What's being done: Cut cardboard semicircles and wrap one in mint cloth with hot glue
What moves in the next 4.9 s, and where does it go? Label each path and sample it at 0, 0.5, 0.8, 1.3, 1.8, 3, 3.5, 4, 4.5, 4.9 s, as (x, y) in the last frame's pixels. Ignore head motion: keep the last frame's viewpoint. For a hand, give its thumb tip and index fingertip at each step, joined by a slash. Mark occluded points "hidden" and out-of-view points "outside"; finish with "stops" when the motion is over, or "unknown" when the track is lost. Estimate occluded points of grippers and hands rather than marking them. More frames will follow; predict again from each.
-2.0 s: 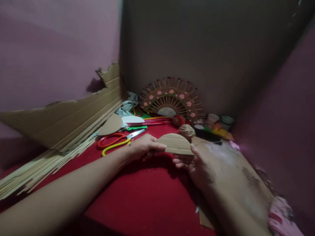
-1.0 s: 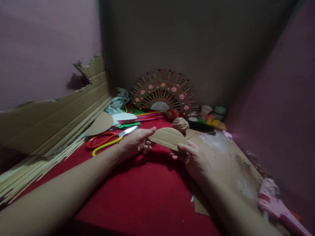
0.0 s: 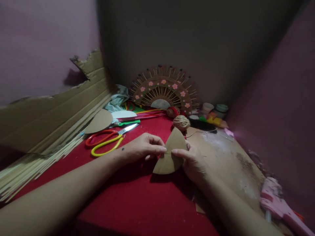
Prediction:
brown cardboard semicircle stack: (171, 155) (171, 162) (171, 170) (174, 169) (171, 164) (175, 158) (178, 156) (175, 161) (175, 165) (170, 140)
left hand: (167, 150)/(164, 154) (169, 149)/(161, 158) (171, 150)/(161, 163) (171, 160)/(162, 169) (169, 138)/(165, 158) (174, 153)/(178, 140) (172, 153)/(178, 144) (172, 151)/(178, 143) (172, 144)/(169, 144) (163, 134)/(160, 135)
right hand: (173, 151)/(173, 141) (171, 152)/(169, 147) (169, 158)/(167, 153) (171, 156)/(169, 150) (171, 151)/(171, 146) (180, 141)/(177, 141) (183, 140)/(180, 140) (179, 143)/(177, 144) (174, 145)/(172, 146) (173, 149)/(168, 146)

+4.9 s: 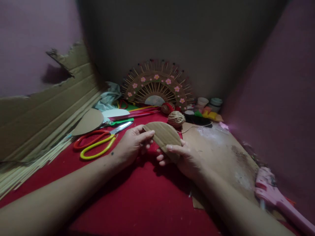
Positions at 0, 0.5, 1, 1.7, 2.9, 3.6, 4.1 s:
brown cardboard semicircle stack: (164, 137) (165, 137) (160, 143) (155, 148) (172, 142) (171, 143) (168, 149)
left hand: (156, 131)/(154, 133) (154, 133)/(151, 132) (149, 145)/(146, 145) (145, 154)/(141, 154) (164, 153)/(162, 156) (162, 147)/(167, 129) (162, 148)/(167, 131)
right hand: (167, 147)/(163, 143) (168, 145)/(166, 142) (166, 146)/(167, 144) (163, 155)/(164, 157) (167, 144)/(163, 142) (167, 143)/(163, 133) (165, 149)/(161, 145)

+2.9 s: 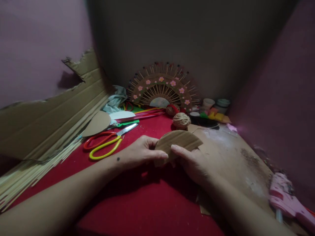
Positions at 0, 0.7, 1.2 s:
brown cardboard semicircle stack: (177, 144) (176, 145) (174, 151)
left hand: (169, 155)/(168, 158) (168, 149)/(172, 131) (168, 150)/(173, 133)
right hand: (172, 146)/(168, 144) (173, 145)/(168, 135) (171, 151)/(166, 146)

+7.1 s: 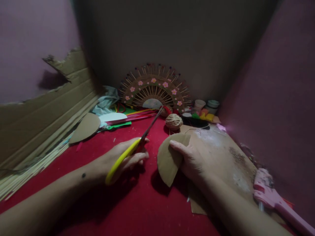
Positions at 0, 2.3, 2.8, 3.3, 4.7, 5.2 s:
brown cardboard semicircle stack: (171, 157) (171, 150) (171, 150) (172, 150) (167, 162) (167, 162)
right hand: (171, 142)/(170, 141) (169, 145)/(169, 135) (169, 144)/(169, 134) (169, 145)/(168, 135) (163, 158)/(161, 144) (163, 159)/(162, 146)

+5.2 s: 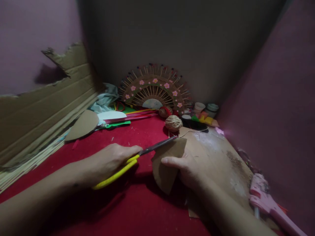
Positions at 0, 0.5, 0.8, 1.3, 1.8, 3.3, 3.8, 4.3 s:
brown cardboard semicircle stack: (166, 164) (167, 164) (165, 162) (162, 162) (159, 156) (161, 145) (156, 147) (155, 155)
red and yellow handled scissors: hidden (133, 152) (135, 151) (142, 153) (139, 148) (107, 139) stops
right hand: (162, 160)/(161, 148) (162, 160)/(161, 152) (162, 156)/(160, 151) (160, 152)/(156, 156) (176, 138)/(164, 142) (166, 147)/(163, 151) (167, 147)/(165, 145) (163, 155)/(162, 141)

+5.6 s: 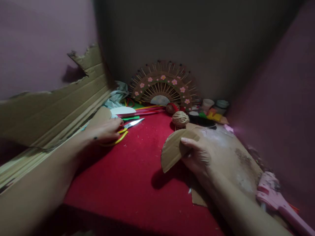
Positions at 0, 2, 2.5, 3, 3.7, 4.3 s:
brown cardboard semicircle stack: (176, 147) (177, 143) (177, 141) stops
red and yellow handled scissors: (121, 130) hidden (142, 140) (146, 145) (147, 146) hidden
right hand: (181, 139)/(184, 133) (181, 136)/(182, 132) (182, 135)/(183, 129) (183, 133)/(185, 127) (183, 134)/(186, 129) (183, 134)/(181, 126)

